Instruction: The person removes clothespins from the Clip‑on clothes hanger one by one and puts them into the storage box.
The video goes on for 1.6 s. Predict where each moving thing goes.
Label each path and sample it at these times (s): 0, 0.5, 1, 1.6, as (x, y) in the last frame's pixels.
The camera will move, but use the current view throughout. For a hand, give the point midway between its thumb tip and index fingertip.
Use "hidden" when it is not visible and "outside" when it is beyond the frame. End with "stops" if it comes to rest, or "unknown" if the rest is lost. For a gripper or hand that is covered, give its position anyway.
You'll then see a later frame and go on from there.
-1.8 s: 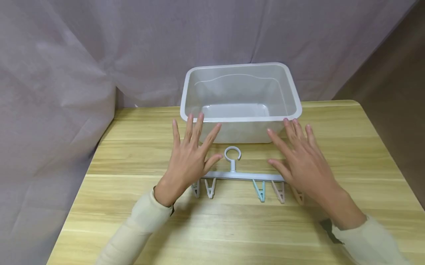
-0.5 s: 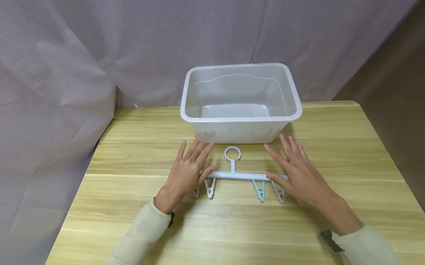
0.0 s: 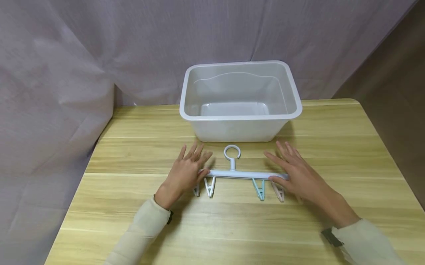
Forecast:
left hand: (218, 160) (217, 165) (216, 171) (215, 173)
right hand: (273, 165) (273, 171) (270, 175) (272, 177)

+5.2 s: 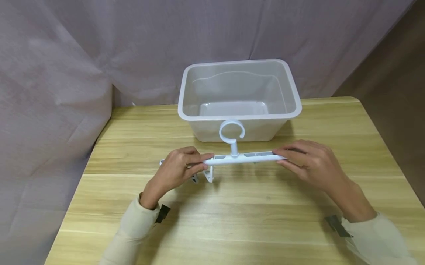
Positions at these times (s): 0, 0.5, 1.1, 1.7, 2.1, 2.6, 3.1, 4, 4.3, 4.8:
light blue clip-on clothes hanger: (235, 158) (234, 158) (231, 156) (228, 154) (227, 153) stops
left hand: (217, 162) (216, 160) (213, 158) (209, 157) (208, 156) (207, 156) (205, 155) (206, 154) (206, 155) (209, 156)
right hand: (283, 157) (283, 155) (297, 148) (313, 140) (311, 142) (313, 139) (320, 143) (319, 146) (319, 148) (327, 148)

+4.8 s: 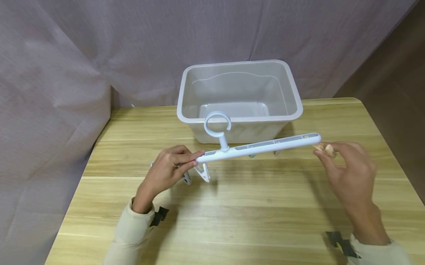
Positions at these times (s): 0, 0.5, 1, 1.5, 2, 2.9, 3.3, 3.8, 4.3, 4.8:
pale orange clothespin: (325, 149) (324, 150) (327, 149) (327, 150) (326, 147) (309, 116) (301, 107) (288, 99) (281, 98) hidden
pale pink clothespin: (276, 153) (283, 153) (279, 150) (278, 148) (274, 150) (270, 152) (268, 153) (265, 154) stops
right hand: (328, 150) (329, 144) (331, 144) (333, 147) (333, 146) (314, 117) (304, 110) (293, 101) (286, 100) (286, 98)

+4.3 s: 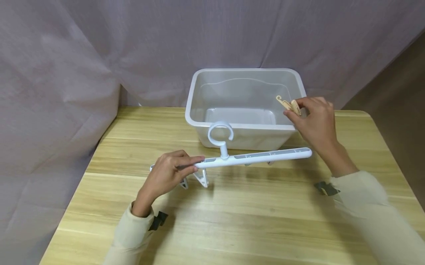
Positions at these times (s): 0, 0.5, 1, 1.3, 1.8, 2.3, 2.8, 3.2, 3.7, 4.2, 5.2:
light blue clip-on clothes hanger: (225, 160) (226, 160) (226, 160) (227, 161) (228, 159) (229, 158) (230, 157) (234, 157) stops
pale pink clothespin: (270, 163) (270, 163) (271, 163) (273, 164) (274, 161) (277, 159) (278, 158) (283, 159) (288, 160) (296, 161) (303, 164)
left hand: (208, 165) (208, 165) (209, 164) (210, 165) (210, 163) (212, 162) (212, 161) (216, 161) stops
right hand: (295, 109) (295, 106) (300, 106) (305, 108) (313, 126) (323, 147) (325, 160) (314, 163) (297, 156) (298, 156) (310, 160)

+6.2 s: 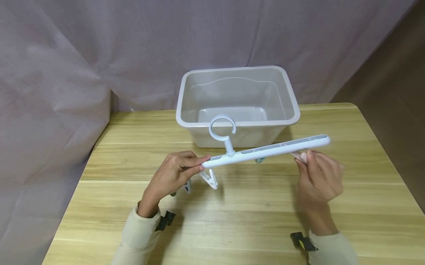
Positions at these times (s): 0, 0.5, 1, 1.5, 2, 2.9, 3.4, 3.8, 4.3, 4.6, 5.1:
light blue clip-on clothes hanger: (231, 158) (231, 159) (231, 159) (231, 158) (229, 154) (226, 155) (225, 154) (223, 155) stops
pale pink clothespin: (300, 157) (301, 157) (300, 156) (303, 157) (303, 156) (303, 154) (300, 146) (298, 137) (294, 123) (293, 119) (287, 111)
left hand: (213, 163) (213, 164) (214, 164) (214, 164) (212, 162) (210, 161) (208, 161) (207, 161) stops

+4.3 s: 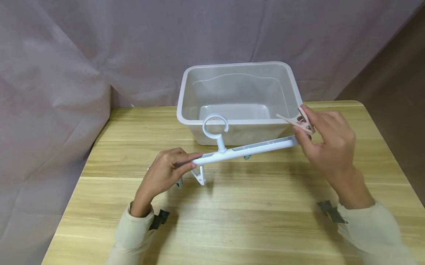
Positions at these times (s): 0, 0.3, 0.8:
pale pink clothespin: (299, 122) (298, 118) (291, 109)
right hand: (306, 116) (303, 112) (296, 105)

